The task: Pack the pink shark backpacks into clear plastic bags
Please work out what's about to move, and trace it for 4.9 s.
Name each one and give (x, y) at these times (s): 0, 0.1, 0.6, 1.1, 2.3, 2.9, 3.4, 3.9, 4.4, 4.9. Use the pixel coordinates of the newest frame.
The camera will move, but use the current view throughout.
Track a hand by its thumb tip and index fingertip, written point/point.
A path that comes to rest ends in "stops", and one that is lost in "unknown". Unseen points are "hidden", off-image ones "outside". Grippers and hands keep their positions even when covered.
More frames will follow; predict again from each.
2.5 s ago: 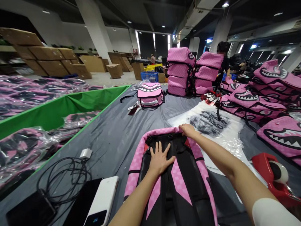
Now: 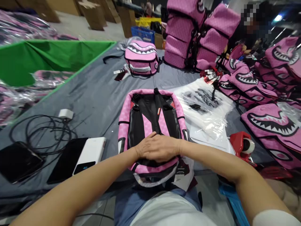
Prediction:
pink shark backpack: (151, 131) (152, 131) (151, 130) (155, 149) (153, 134) (155, 141) (157, 156) (156, 151) (157, 164) (157, 164)
clear plastic bag: hidden hidden hidden hidden hidden (189, 109) (180, 123) (176, 127) (165, 137) (164, 142)
left hand: (159, 145)/(161, 144) (157, 139)/(160, 134) (153, 133)/(156, 123) (162, 152)/(160, 136) (164, 128)/(162, 117) (162, 128)/(165, 126) (162, 141)/(161, 142) (147, 144)/(148, 143) (147, 135)/(152, 124) (145, 153)/(151, 143)
right hand: (152, 152)/(150, 152) (153, 165)/(153, 163) (149, 158)/(151, 155) (160, 118)/(158, 110) unknown

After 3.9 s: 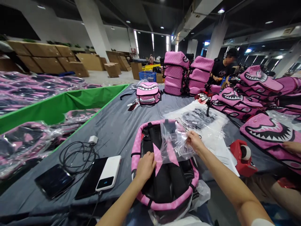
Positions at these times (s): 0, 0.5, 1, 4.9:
pink shark backpack: (164, 164) (164, 168) (164, 168) (158, 152)
clear plastic bag: (178, 141) (172, 149) (170, 151) (158, 156)
left hand: (155, 159)/(156, 158) (156, 148)/(159, 139) (156, 157)/(159, 151) (141, 183)/(141, 181)
right hand: (184, 131)/(186, 136) (178, 150)/(176, 149) (175, 160)/(175, 152) (190, 163)/(192, 168)

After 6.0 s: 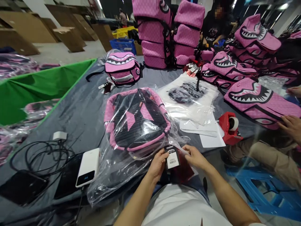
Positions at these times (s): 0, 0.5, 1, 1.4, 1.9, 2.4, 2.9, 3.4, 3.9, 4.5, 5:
pink shark backpack: (135, 121) (135, 121) (135, 121) (135, 121) (135, 121) (140, 125) (142, 117) (140, 123) stops
clear plastic bag: (132, 138) (132, 138) (132, 138) (132, 138) (139, 133) (143, 144) (145, 135) (146, 134) (142, 144) (148, 140) (145, 134)
left hand: (170, 152)/(172, 148) (177, 154)/(174, 158) (183, 159)/(181, 161) (176, 160)/(185, 160) (178, 119)/(177, 114) (173, 139)/(168, 132) (160, 142)/(168, 134) (94, 179)/(94, 184) unknown
right hand: (182, 157)/(180, 155) (183, 160)/(183, 161) (187, 172)/(183, 168) (184, 144)/(181, 138) (188, 130)/(182, 125) (193, 145)/(193, 145) (193, 152)/(198, 156) (194, 147)/(198, 145) (201, 161)/(201, 156) (190, 143)/(194, 148) (196, 146)/(196, 142)

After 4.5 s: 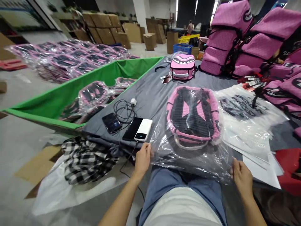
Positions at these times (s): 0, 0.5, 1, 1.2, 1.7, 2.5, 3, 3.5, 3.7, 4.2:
clear plastic bag: (192, 133) (191, 127) (189, 125) (192, 124) (197, 126) (196, 122) (190, 121) (191, 120) (192, 122) (194, 121)
left hand: (150, 144)/(150, 149) (148, 148)/(147, 143) (146, 141)/(147, 143) (148, 137)/(149, 137) (187, 151)/(182, 143) (187, 138)/(182, 140) (188, 137)/(179, 142) (192, 138)/(182, 142) (193, 140)/(182, 142) (189, 138)/(182, 140)
right hand: (233, 158)/(232, 167) (237, 165)/(237, 162) unknown

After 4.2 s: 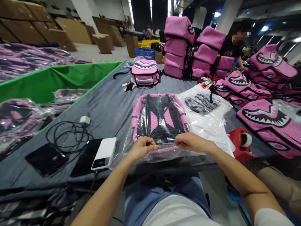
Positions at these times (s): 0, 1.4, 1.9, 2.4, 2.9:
clear plastic bag: (160, 129) (164, 128) (167, 128) (167, 127) (170, 127)
left hand: (160, 146)/(154, 150) (141, 144)/(142, 142) stops
right hand: (177, 148)/(181, 150) (231, 147)/(234, 152) (250, 146)/(253, 156) unknown

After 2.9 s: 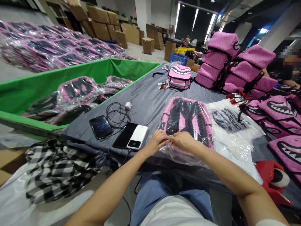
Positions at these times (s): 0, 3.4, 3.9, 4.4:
pink shark backpack: (179, 77) (177, 106) (186, 134) (186, 153)
clear plastic bag: (187, 133) (70, 112) stops
right hand: (172, 143)/(172, 142) (187, 134)/(189, 134) (194, 195)/(188, 191) unknown

